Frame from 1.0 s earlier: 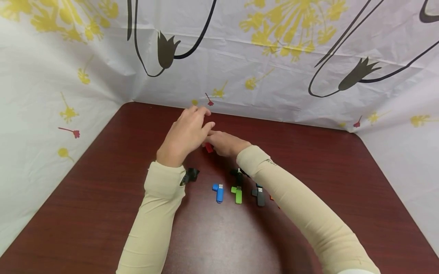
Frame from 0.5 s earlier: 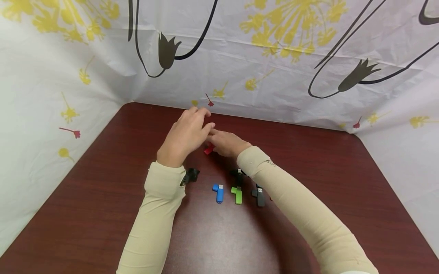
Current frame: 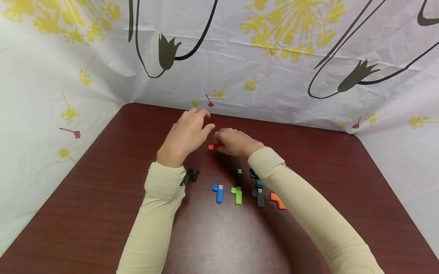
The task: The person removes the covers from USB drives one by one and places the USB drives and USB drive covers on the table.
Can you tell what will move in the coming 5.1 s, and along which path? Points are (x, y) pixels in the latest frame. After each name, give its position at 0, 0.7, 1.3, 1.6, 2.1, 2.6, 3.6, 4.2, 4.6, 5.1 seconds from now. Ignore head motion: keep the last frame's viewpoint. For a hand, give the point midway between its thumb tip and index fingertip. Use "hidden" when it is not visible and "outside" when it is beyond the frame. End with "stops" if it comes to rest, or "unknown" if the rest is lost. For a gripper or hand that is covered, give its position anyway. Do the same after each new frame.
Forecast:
red USB drive: (217, 146) (234, 130) (241, 132) (243, 134) stops
red USB drive cover: (211, 147) (225, 129) (231, 132) (233, 133) stops
left hand: (216, 122) (222, 127) (238, 134) (240, 135) stops
right hand: (221, 148) (236, 133) (244, 134) (246, 136) (246, 137) (248, 137) stops

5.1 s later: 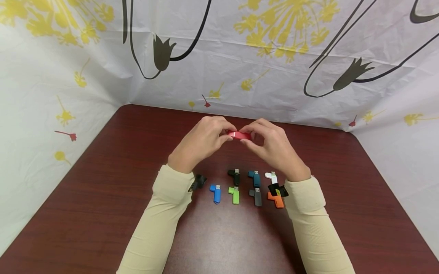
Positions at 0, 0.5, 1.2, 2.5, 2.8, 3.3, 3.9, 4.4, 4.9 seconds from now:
red USB drive: (242, 135) (242, 136) (246, 131) hidden hidden (217, 180) (219, 175) stops
red USB drive cover: (231, 134) (231, 134) (205, 119) (214, 122) (214, 123) (214, 123) (216, 128) (213, 148) hidden
left hand: (239, 135) (237, 135) (214, 120) (222, 125) (223, 125) (224, 126) (223, 131) (219, 151) unknown
right hand: (246, 138) (246, 138) (252, 134) (220, 177) (219, 179) (221, 176) (257, 143) (276, 135) unknown

